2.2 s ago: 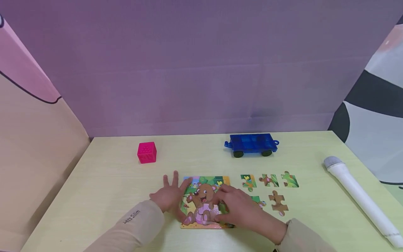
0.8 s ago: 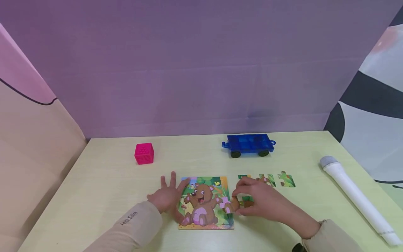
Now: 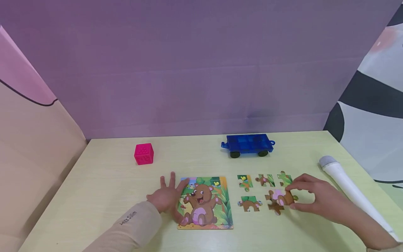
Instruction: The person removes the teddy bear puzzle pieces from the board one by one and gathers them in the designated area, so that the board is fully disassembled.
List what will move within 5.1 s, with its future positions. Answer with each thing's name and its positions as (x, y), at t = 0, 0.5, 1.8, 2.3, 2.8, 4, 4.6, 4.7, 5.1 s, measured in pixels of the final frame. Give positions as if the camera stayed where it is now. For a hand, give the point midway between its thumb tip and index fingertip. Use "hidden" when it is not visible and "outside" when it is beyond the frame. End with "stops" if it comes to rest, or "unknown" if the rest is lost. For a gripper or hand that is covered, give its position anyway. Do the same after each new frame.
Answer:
pink and brown bear belly puzzle piece: (283, 197) (297, 201) hidden (299, 201) stops
blue and green corner puzzle piece: (189, 185) (189, 185) (189, 185) (189, 185) (189, 185) (188, 186) (191, 186) (193, 187) (208, 192)
right hand: (292, 197) (305, 200) (274, 190) (241, 188) (215, 189) (201, 188) (203, 187) (206, 187) (217, 190)

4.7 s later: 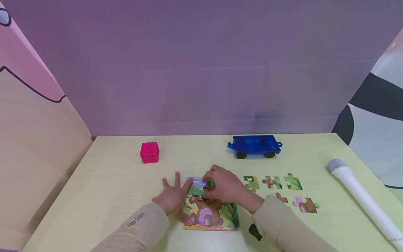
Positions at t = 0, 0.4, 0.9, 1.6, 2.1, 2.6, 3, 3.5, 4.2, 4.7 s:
blue and green corner puzzle piece: (199, 188) (214, 192) (230, 197) (260, 218) (261, 229) stops
right hand: (212, 187) (223, 191) (238, 196) (267, 217) (268, 228) (265, 218) (249, 202) (224, 199) (208, 203) (210, 202)

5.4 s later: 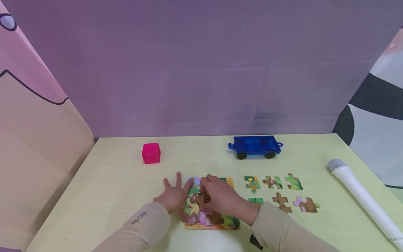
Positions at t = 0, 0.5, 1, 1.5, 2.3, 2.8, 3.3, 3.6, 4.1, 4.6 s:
brown bear paw and snout puzzle piece: (196, 200) (196, 199) (199, 196) (205, 193) (212, 195) (230, 199) (252, 202) (270, 208) (291, 222) (292, 229)
right hand: (210, 200) (208, 195) (211, 196) (218, 195) (222, 196) (237, 197) (259, 201) (276, 205) (296, 221) (298, 227)

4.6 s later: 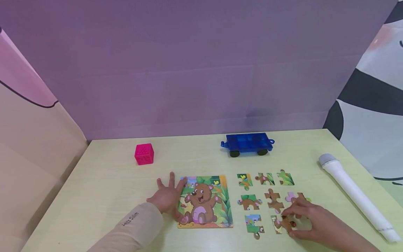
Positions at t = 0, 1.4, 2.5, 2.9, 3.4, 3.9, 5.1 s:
yellow corner puzzle piece with bear foot: (186, 218) (186, 218) (186, 218) (189, 218) (193, 214) (195, 212) (244, 208)
right hand: (290, 222) (224, 204) (201, 214) (202, 212) (210, 206) (209, 208) (251, 207)

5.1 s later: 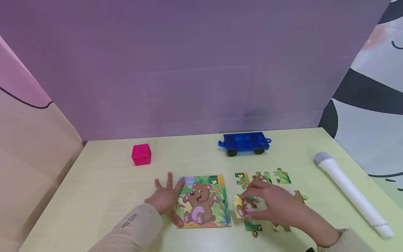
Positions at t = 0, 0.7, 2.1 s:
yellow corner puzzle piece with bear foot: (242, 207) (284, 210) (305, 221)
right hand: (249, 206) (293, 211) (304, 212)

